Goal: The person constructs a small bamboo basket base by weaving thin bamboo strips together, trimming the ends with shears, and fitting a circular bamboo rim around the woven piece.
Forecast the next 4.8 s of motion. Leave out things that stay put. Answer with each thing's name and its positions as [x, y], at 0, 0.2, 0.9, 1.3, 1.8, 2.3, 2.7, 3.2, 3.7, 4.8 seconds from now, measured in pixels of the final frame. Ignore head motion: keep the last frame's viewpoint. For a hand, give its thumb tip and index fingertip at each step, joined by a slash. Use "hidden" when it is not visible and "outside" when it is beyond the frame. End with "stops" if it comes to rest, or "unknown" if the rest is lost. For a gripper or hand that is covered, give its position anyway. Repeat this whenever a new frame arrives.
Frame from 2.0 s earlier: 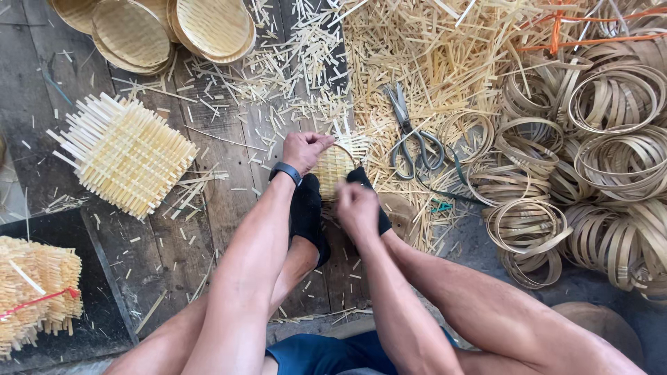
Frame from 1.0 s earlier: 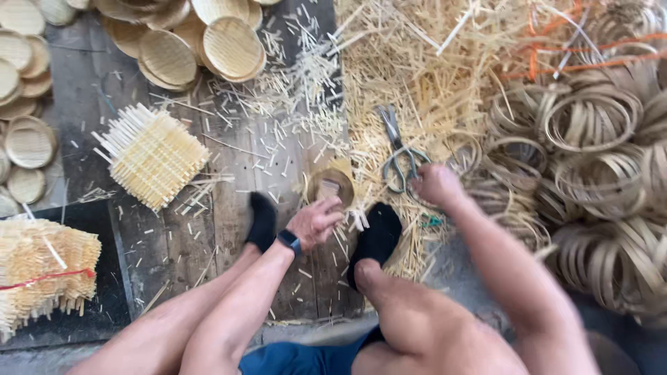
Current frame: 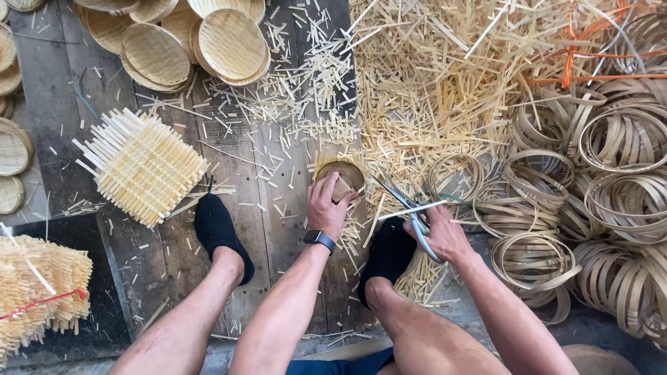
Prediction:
large metal shears: [413, 214] [412, 219] [392, 186] [395, 186] [390, 183] [390, 183] [384, 182] [387, 182] [391, 183] [410, 148]
round wooden mold with block handle: [340, 182] [333, 179] [342, 182] [341, 184] [345, 191] [336, 187] [342, 191] [338, 186] [336, 188] [343, 199]
woven bamboo basket base: [340, 179] [331, 177] [341, 179] [341, 181] [345, 187] [337, 184] [342, 190] [338, 185] [336, 188] [344, 197]
left hand: [354, 196]/[334, 173] [351, 188]/[326, 172] [354, 198]/[340, 172] [337, 203]/[347, 176] [350, 202]/[356, 184] [334, 206]/[351, 197] [349, 204]/[341, 176] [347, 206]/[347, 179] [331, 205]/[338, 179] [331, 187]/[327, 179]
right hand: [406, 228]/[424, 207] [405, 228]/[424, 209] [395, 195]/[415, 180] [402, 193]/[419, 178] [400, 194]/[415, 174] [407, 183]/[416, 180] [398, 187]/[413, 175] [400, 184]/[414, 177] [409, 186]/[421, 180] [364, 185]/[366, 179]

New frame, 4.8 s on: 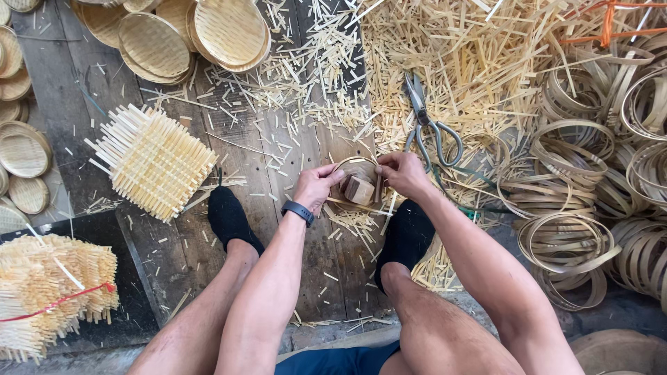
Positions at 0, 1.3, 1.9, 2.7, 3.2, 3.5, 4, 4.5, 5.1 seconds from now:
round wooden mold with block handle: [355, 184] [362, 187] [357, 186] [344, 183] [339, 182] [340, 179] [339, 180] [336, 178] hidden
woven bamboo mat: [154, 161] [154, 161] [154, 161] [154, 161] [147, 158] [146, 157] [142, 154] [201, 124] [341, 176]
left hand: [342, 172]/[338, 165] [347, 188]/[342, 176] [335, 161]/[340, 164] [337, 169]/[343, 173] [197, 180]/[167, 159] [175, 170]/[174, 163] [175, 183]/[163, 169] [225, 169]/[229, 167] [315, 181]/[309, 174]
right hand: [376, 169]/[378, 163] [367, 186]/[367, 188] [369, 188]/[367, 189] [377, 176]/[354, 178] [355, 189]/[357, 187] [366, 184]/[364, 187] [367, 186]/[365, 194] [386, 165]/[373, 170] [372, 177]/[372, 170]

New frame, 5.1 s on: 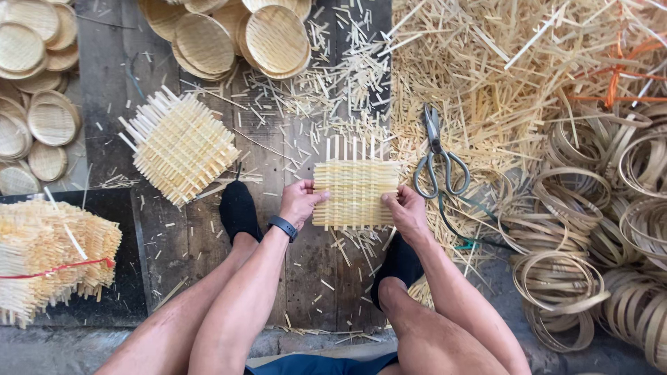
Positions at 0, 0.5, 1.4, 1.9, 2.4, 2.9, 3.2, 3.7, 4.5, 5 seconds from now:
bamboo rim ring: hidden hidden [570, 168] [597, 257] outside outside [411, 333] [369, 225] [363, 202] [364, 192]
bamboo rim ring: [486, 192] [503, 195] [566, 166] [572, 238] [493, 235] [497, 234] [499, 234] stops
left hand: [327, 193]/[321, 185] [326, 188]/[309, 171] [325, 172]/[314, 156] [552, 265]/[566, 252] [517, 224]/[511, 212] [494, 206]/[453, 278] [377, 203]/[390, 267] [327, 178]/[336, 195] [333, 180]/[330, 171] [336, 186]/[335, 180]
right hand: [382, 196]/[383, 191] [488, 190]/[498, 180] [601, 167]/[612, 171] [545, 296]/[565, 280] outside [497, 319]/[491, 307] [411, 289]/[410, 291] [431, 192]/[409, 203] [396, 192]/[395, 187] [392, 190]/[395, 186]

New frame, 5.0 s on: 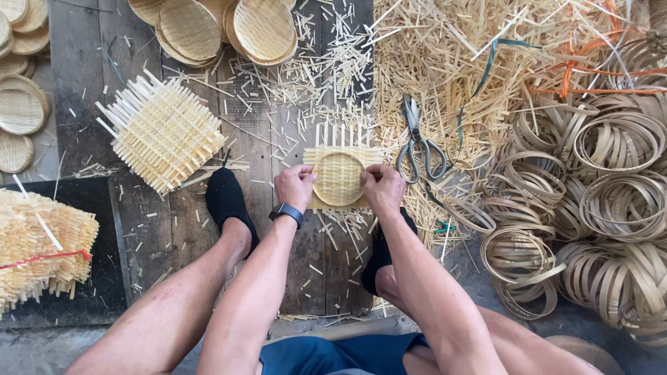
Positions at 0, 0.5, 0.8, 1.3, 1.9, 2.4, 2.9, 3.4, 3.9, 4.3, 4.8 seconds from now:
large metal shears: [419, 142] [419, 142] [419, 142] [419, 142] [419, 142] [419, 142] [419, 142] [419, 142] [411, 146] [412, 150] [407, 176]
round wooden mold with block handle: hidden hidden hidden hidden [399, 221] [399, 221] [399, 221] [399, 221] [334, 179] [338, 162] [343, 164]
woven bamboo mat: [341, 175] [341, 175] [341, 175] [341, 175] [348, 170] [342, 171] [342, 175] [334, 172] [334, 175] [335, 159] [342, 162]
left hand: [312, 174]/[311, 169] [312, 175]/[310, 172] [315, 176]/[311, 171] [314, 176]/[312, 171] [344, 149]/[342, 144] [339, 146]/[335, 148] [332, 152]/[326, 151] [323, 159]/[322, 156] [330, 209]/[335, 199] [339, 176]/[342, 161] [346, 184]/[342, 166]
right hand: [367, 175]/[369, 172] [367, 173]/[369, 171] [367, 173]/[371, 173] [365, 173]/[370, 170] [337, 196]/[331, 211] [359, 159]/[367, 164] [351, 147]/[356, 155] [387, 134]/[395, 131] [411, 178]/[429, 163] [411, 177]/[417, 173] [402, 192]/[420, 179]

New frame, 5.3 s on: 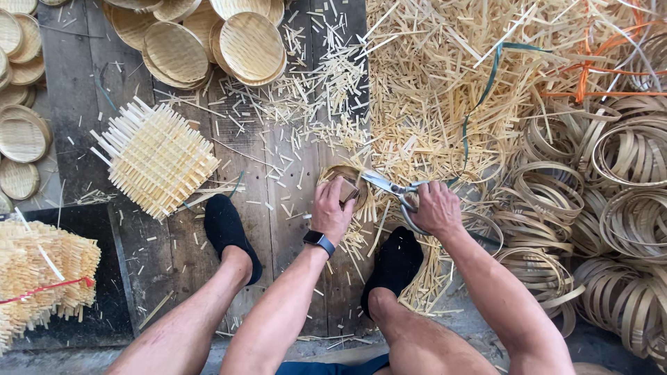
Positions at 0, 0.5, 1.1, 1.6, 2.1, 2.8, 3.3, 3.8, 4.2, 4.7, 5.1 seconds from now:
large metal shears: [401, 194] [398, 191] [396, 190] [399, 193] [406, 188] [397, 189] [402, 192] [403, 191] [409, 185] [425, 168] [413, 168]
round wooden mold with block handle: [343, 187] [350, 196] [346, 191] [347, 190] [343, 188] [348, 192] [350, 193] [348, 191] [346, 196] [358, 200] [354, 196]
woven bamboo mat: [343, 185] [348, 194] [344, 189] [345, 188] [341, 186] [347, 188] [349, 194] [347, 192] [345, 196] [356, 199] [353, 196]
left hand: [353, 201]/[343, 177] [343, 205]/[357, 182] [350, 206]/[339, 182] [352, 203]/[345, 180] [348, 208]/[345, 180] [342, 204]/[350, 181] [352, 207]/[348, 178] [336, 204]/[357, 182] [336, 210]/[359, 186] [344, 188]/[341, 176] [360, 209]/[360, 183]
right hand: [404, 203]/[425, 190] [403, 201]/[426, 187] [410, 198]/[424, 187] [404, 206]/[426, 201] [412, 199]/[433, 187] [413, 197]/[427, 191] [414, 199]/[431, 191] [412, 200]/[433, 188] [414, 196]/[434, 199] [379, 193]/[385, 184] [421, 199]/[437, 180]

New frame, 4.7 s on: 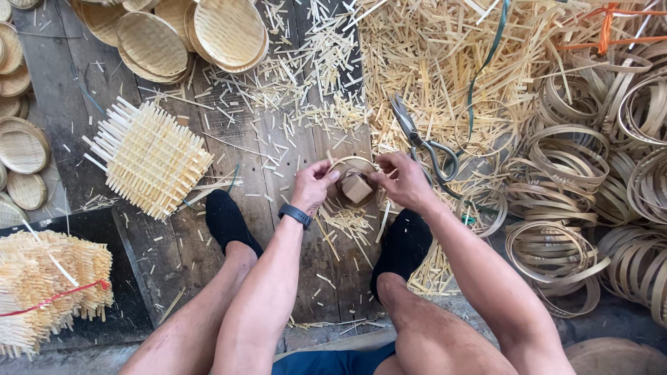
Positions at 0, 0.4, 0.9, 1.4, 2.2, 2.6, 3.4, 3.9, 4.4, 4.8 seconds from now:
large metal shears: [422, 143] [411, 143] [396, 172] [417, 146] [412, 136] stops
round wooden mold with block handle: [353, 183] [348, 180] [347, 181] [348, 180] [352, 191] [348, 190] [365, 190] [356, 193] [340, 183] [335, 181]
woven bamboo mat: [353, 182] [348, 180] [347, 181] [348, 180] [352, 191] [348, 191] [329, 197] hidden hidden hidden
bamboo rim ring: [353, 182] [348, 180] [347, 181] [348, 180] [352, 191] [348, 191] [329, 197] hidden hidden hidden
left hand: [339, 172]/[336, 159] [357, 193]/[354, 166] [352, 195]/[358, 168] [352, 186]/[342, 158] [333, 169]/[331, 165] [331, 199]/[338, 199] [321, 163]/[320, 182] [279, 118]/[302, 136] [253, 159]/[236, 151] [188, 185]/[147, 165]
right hand: [376, 174]/[382, 163] [422, 175]/[438, 154] [404, 185]/[426, 163] [420, 163]/[444, 163] [373, 186]/[372, 185] [366, 192]/[369, 196] [379, 192]/[370, 196] [370, 196]/[363, 196] [361, 187]/[357, 187] [364, 192]/[361, 196]

